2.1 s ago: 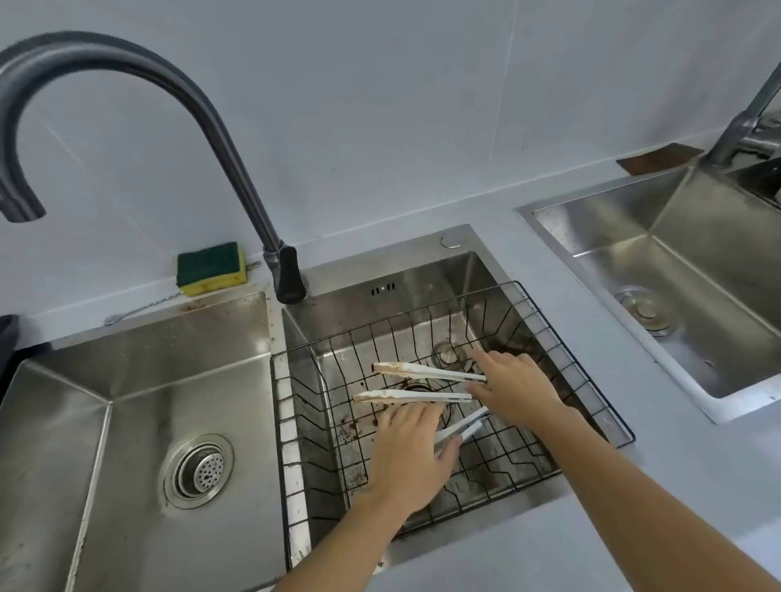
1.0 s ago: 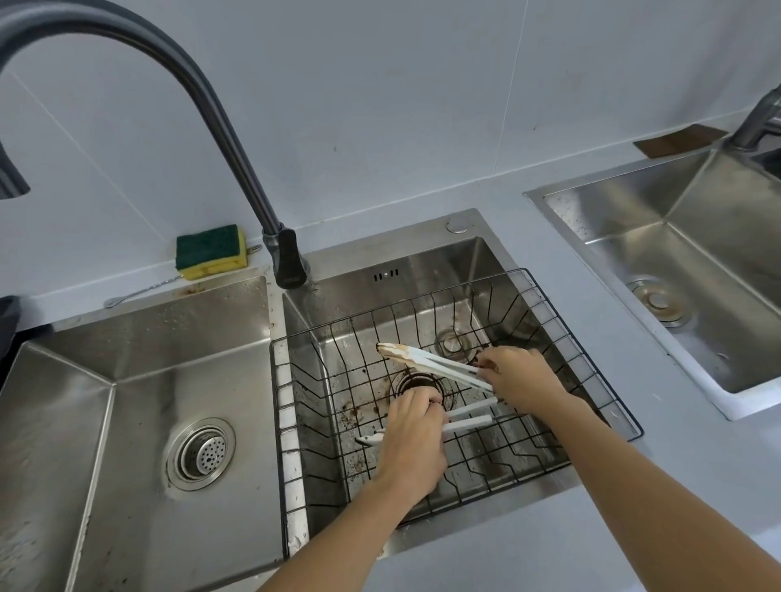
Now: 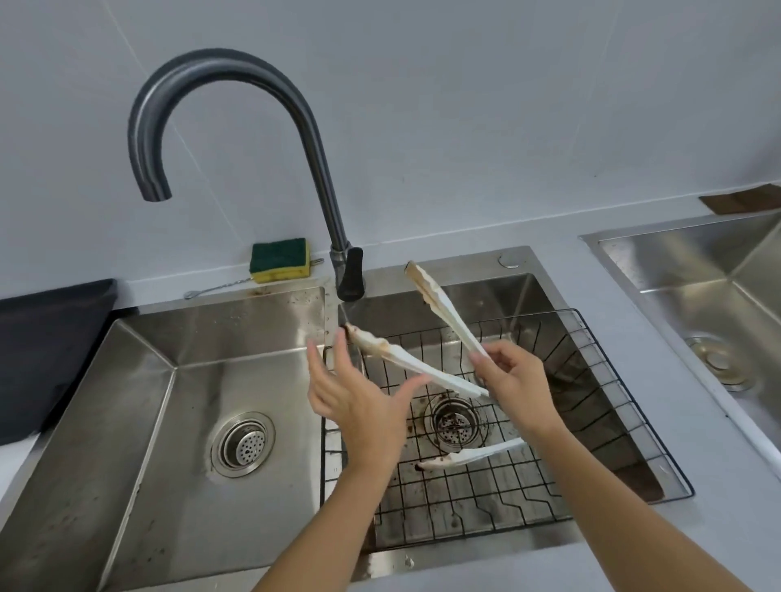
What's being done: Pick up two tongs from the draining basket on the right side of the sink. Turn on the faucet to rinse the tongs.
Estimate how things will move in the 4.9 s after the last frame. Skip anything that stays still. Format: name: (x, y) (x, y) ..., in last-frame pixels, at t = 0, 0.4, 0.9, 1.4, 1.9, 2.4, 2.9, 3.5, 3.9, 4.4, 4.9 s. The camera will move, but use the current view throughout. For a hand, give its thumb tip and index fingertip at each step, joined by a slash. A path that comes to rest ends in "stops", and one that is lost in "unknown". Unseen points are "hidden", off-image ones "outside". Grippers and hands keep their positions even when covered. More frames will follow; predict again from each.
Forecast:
white plastic tongs: (442, 344) (411, 347) (347, 356) (237, 355) (172, 339) (175, 327) (182, 330) (169, 351) (162, 360) (164, 366) (163, 369)
dark faucet lever handle: (351, 273) (351, 273) (351, 273) (351, 273) (351, 273) (351, 276) (344, 275) (343, 275) (341, 276) stops
left hand: (433, 370)/(336, 326) (386, 362)/(407, 362) (316, 352)/(343, 374) (205, 349)/(229, 377) (147, 330)/(164, 359) (149, 320)/(165, 348) (154, 320)/(169, 350) (141, 341)/(158, 361) (129, 358)/(150, 371) (130, 365)/(151, 377) (129, 366)/(150, 378)
right hand: (469, 354)/(465, 358) (442, 355)/(442, 352) (373, 369)/(379, 366) (291, 369)/(299, 366) (327, 289)/(335, 283) (352, 242)/(351, 256) (347, 243)/(338, 265) (349, 247)/(339, 265) (349, 249)/(339, 268) (351, 252)/(340, 270) (350, 256)/(337, 271)

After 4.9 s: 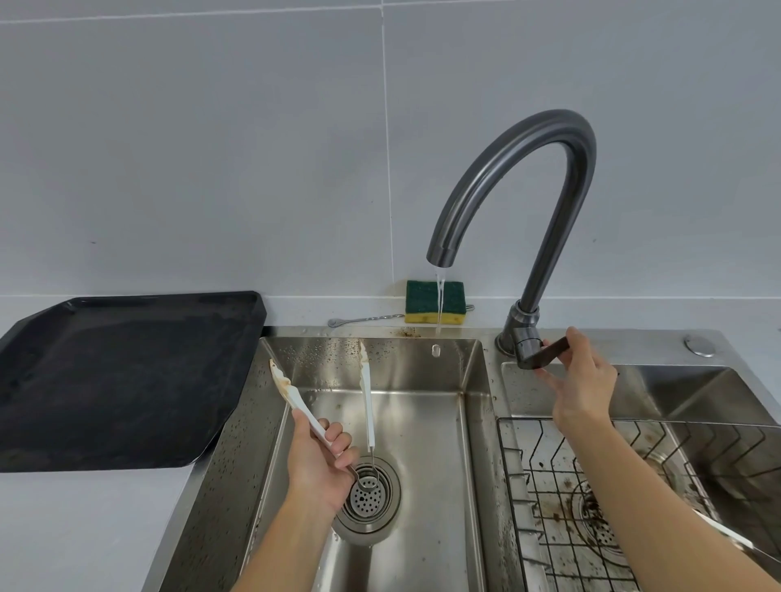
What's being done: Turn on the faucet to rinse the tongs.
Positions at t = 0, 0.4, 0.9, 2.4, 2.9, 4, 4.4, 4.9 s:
white plastic tongs: (338, 417) (338, 417) (340, 415) (416, 405) (427, 405) (404, 390) stops
left hand: (298, 404)/(323, 424) (297, 403)/(322, 423) (298, 404)/(324, 425) (390, 387)/(396, 383) (418, 366)/(423, 373) (440, 355)/(430, 374) (433, 363)/(442, 369) (435, 369)/(425, 390)
right hand: (566, 329)/(559, 348) (565, 329)/(559, 349) (573, 335)/(568, 338) (414, 363)/(399, 381) (419, 370)/(411, 399) (433, 358)/(414, 365) (422, 366)/(414, 364) (420, 364)/(423, 378)

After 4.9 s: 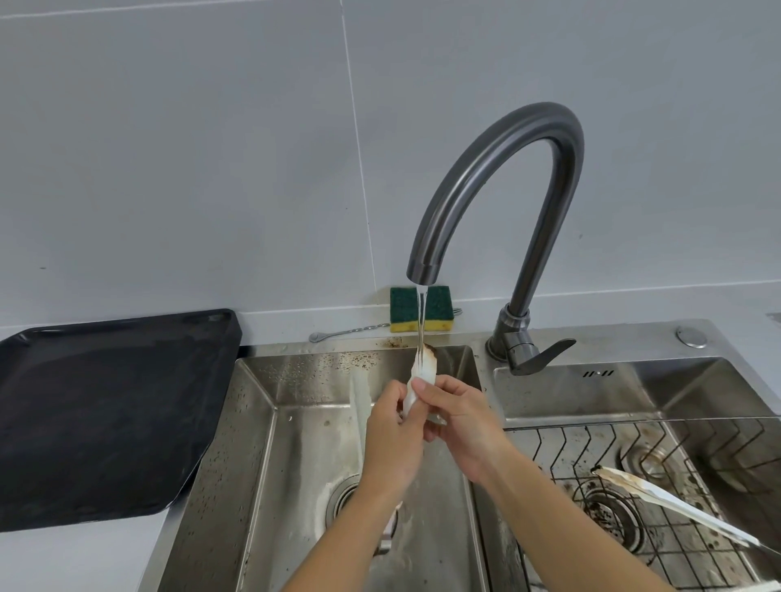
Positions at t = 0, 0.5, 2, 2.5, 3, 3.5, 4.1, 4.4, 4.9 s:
white plastic tongs: (397, 415) (414, 448) (415, 424) (429, 401) (407, 384) (404, 389) (444, 377) (456, 379) (464, 409)
left hand: (424, 386)/(415, 412) (425, 399)/(431, 412) (395, 345)/(422, 361) (422, 359)/(427, 347) (392, 339)/(402, 346) (384, 356)/(377, 351) (429, 365)/(417, 357) (412, 354)/(408, 352) (405, 349)/(425, 373)
right hand: (408, 385)/(412, 398) (411, 384)/(421, 408) (403, 365)/(399, 349) (416, 355)/(397, 355) (409, 401)/(406, 411) (411, 393)/(399, 388) (453, 361)/(455, 372) (463, 357)/(467, 372) (446, 407)/(440, 408)

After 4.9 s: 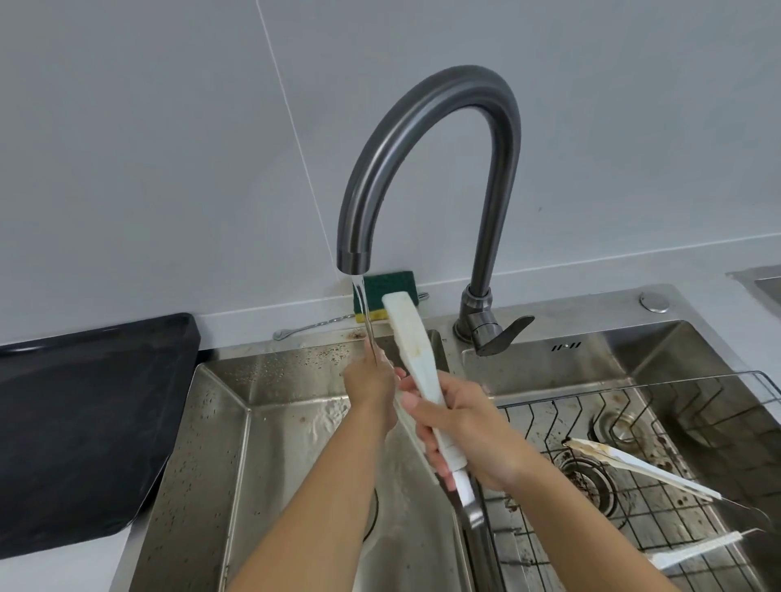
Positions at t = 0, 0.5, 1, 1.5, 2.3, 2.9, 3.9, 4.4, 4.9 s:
white plastic tongs: (427, 397) (406, 410) (411, 400) (405, 400) (373, 400) (362, 413) (368, 400) (392, 388) (397, 380)
left hand: (368, 339)/(392, 362) (376, 369)/(392, 379) (353, 369)/(364, 363) (402, 358)/(407, 356) (412, 357)/(406, 321) (396, 332)/(404, 336) (351, 294)/(376, 357) (357, 325)/(366, 333) (361, 360)/(381, 372)
right hand: (402, 398)/(398, 399) (389, 372)/(369, 400) (401, 360)/(387, 395) (392, 361)/(375, 399) (353, 429)/(341, 426) (338, 461)/(329, 452) (341, 421)/(344, 434) (406, 356)/(402, 357) (388, 370)/(378, 374)

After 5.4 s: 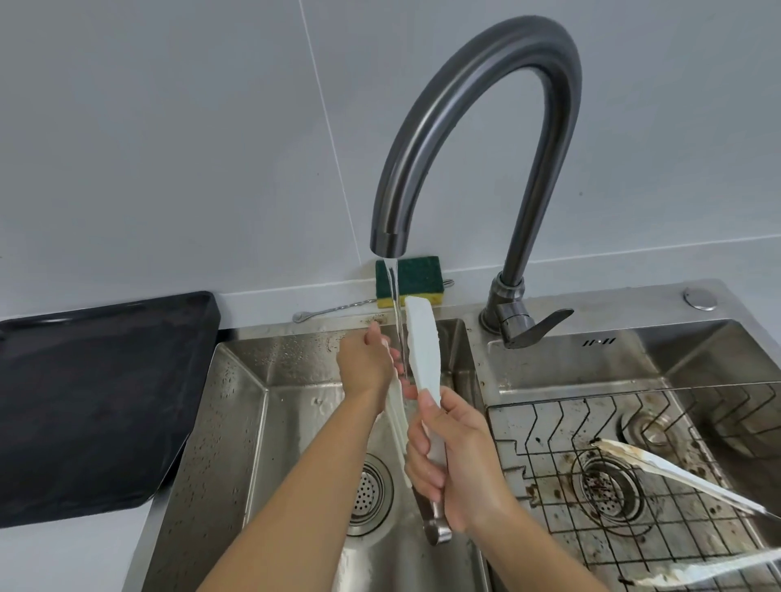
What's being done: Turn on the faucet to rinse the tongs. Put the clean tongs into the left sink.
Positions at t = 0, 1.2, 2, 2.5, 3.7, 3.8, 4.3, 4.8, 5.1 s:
white plastic tongs: (423, 409) (412, 405) (374, 480) (379, 506) (384, 582) (385, 583) (390, 581) (407, 585) (407, 585)
left hand: (368, 331)/(388, 351) (432, 276)/(441, 319) (309, 396)/(328, 400) (289, 445)/(301, 446) outside outside outside (392, 566)/(387, 541) (415, 514)/(400, 482)
right hand: (415, 395)/(397, 394) (417, 358)/(420, 360) (390, 473)/(389, 471) (405, 500)/(395, 496) (397, 535)/(397, 520) (396, 542)/(397, 524) (408, 551)/(405, 524) (398, 497)/(402, 469) (428, 471)/(434, 424)

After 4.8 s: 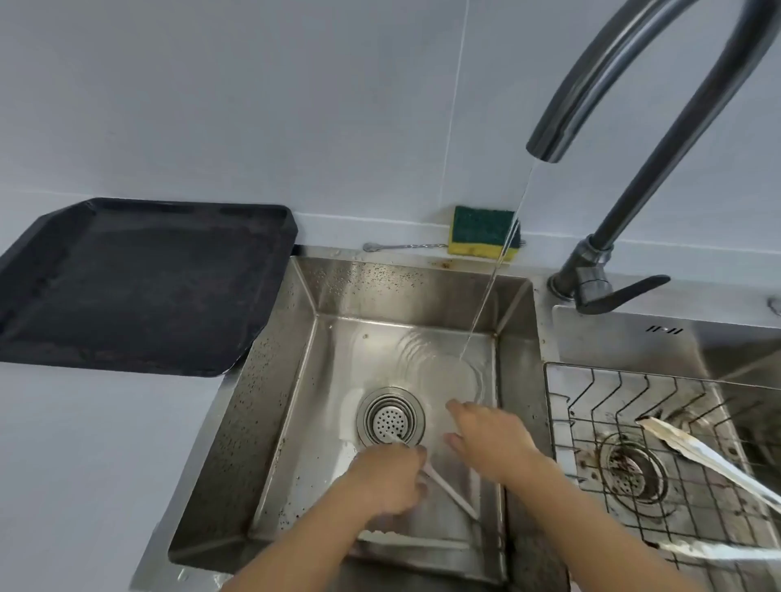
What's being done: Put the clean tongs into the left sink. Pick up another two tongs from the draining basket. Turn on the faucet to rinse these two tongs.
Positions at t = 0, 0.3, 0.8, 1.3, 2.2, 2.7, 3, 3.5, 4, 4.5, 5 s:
white plastic tongs: (722, 500) (722, 500) (722, 500) (722, 500) outside (756, 437) (728, 436) (648, 433) (494, 427) (447, 413) (467, 364)
left hand: (426, 482)/(421, 463) (470, 434)/(454, 408) (681, 473)/(646, 427) outside/(780, 504) outside outside/(710, 422) (751, 462)/(770, 458) (701, 456)/(691, 428) (507, 402)/(516, 395) (458, 377)/(467, 372) (474, 339)/(481, 326)
right hand: (442, 425)/(447, 403) (489, 400)/(498, 363) (695, 408)/(700, 375) (773, 471)/(768, 442) outside outside (747, 455)/(740, 463) (656, 445)/(662, 461) (511, 437)/(515, 459) (483, 412)/(477, 416) (486, 357)/(472, 371)

